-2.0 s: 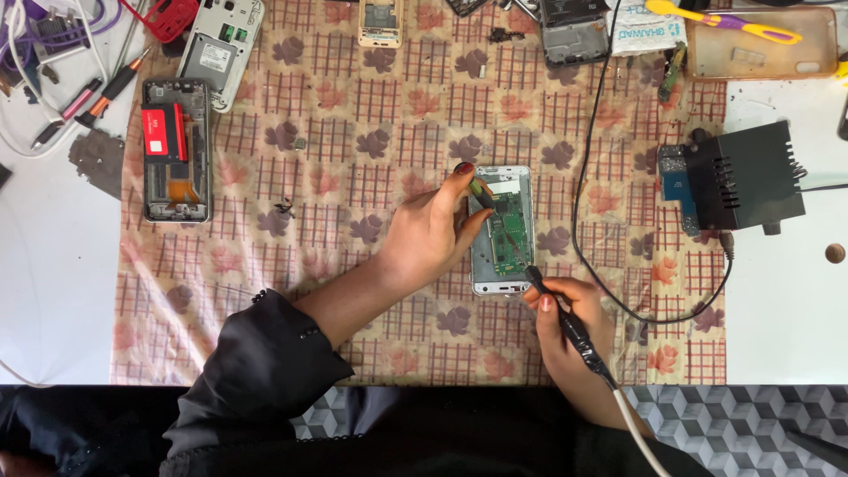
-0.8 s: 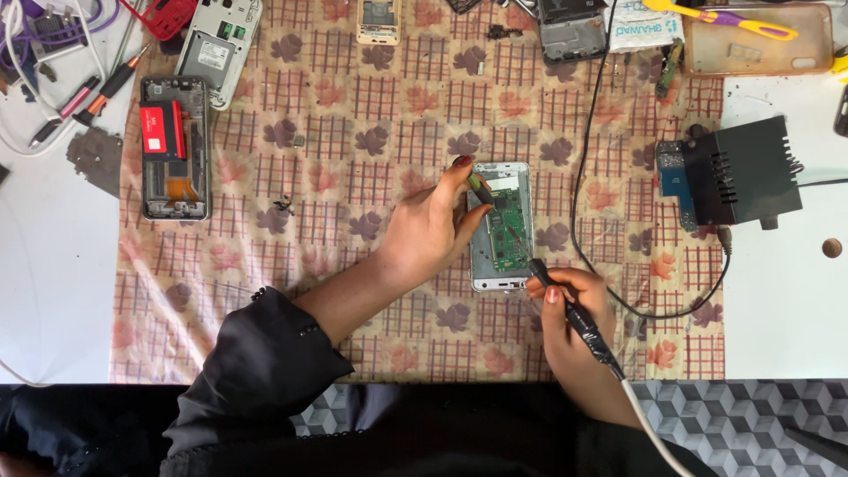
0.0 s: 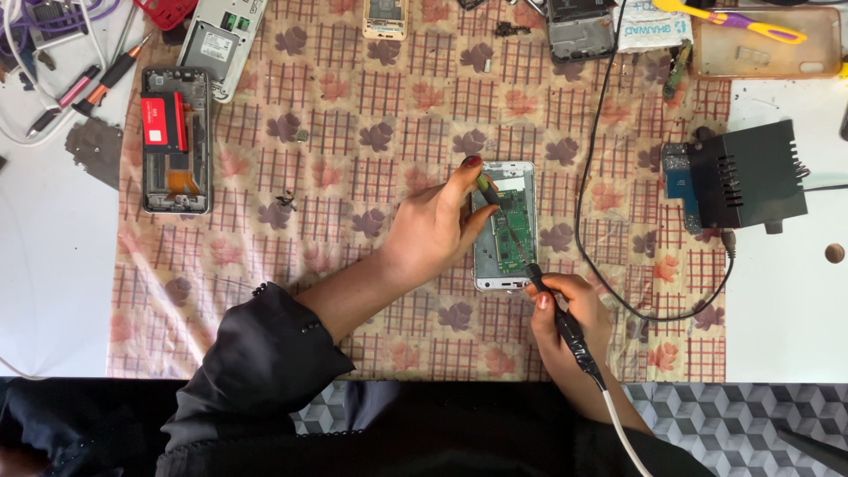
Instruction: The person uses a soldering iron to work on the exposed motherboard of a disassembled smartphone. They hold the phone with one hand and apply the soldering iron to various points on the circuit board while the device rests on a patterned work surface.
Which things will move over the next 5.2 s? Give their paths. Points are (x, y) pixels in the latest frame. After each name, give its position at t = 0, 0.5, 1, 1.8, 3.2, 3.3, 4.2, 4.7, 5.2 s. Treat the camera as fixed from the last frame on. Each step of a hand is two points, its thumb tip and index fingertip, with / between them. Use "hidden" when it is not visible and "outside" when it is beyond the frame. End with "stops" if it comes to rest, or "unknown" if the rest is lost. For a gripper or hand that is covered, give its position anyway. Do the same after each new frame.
black soldering iron with white cord: (562, 318) (568, 318) (573, 321) (565, 323) (557, 328) (556, 328) (550, 330) (550, 332) (557, 330)
right hand: (534, 295)/(548, 281) (542, 294)/(551, 280) (550, 296)/(557, 284) (538, 302)/(550, 287) (535, 305)/(547, 294) (533, 307)/(547, 294) (528, 309)/(538, 293) (529, 311)/(539, 296) (536, 305)/(548, 295)

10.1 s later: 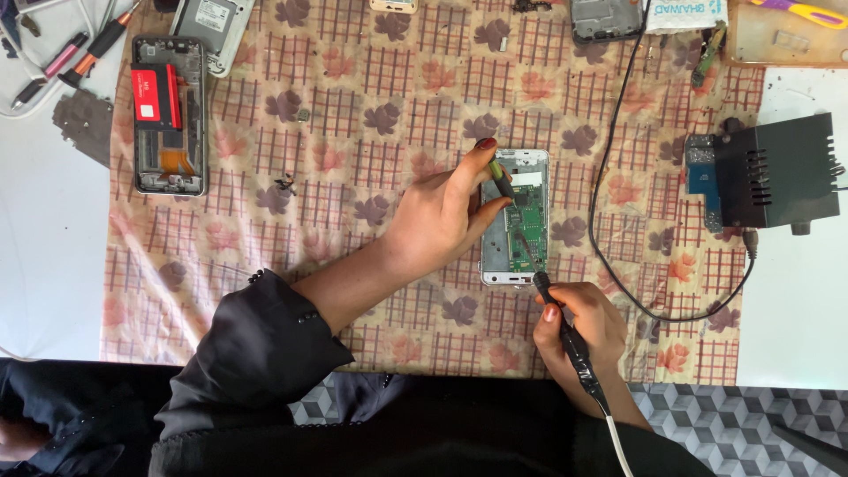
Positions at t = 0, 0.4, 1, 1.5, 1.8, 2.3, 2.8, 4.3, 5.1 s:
black soldering iron with white cord: (564, 326) (565, 328) (565, 326) (568, 323) (591, 315) stops
left hand: (500, 202)/(483, 140) (502, 203)/(484, 140) (502, 204)/(488, 148) (507, 210)/(501, 165) stops
right hand: (545, 301)/(557, 290) (544, 300)/(557, 288) (544, 298)/(557, 287) (546, 298)/(559, 285) (569, 283)/(583, 277) stops

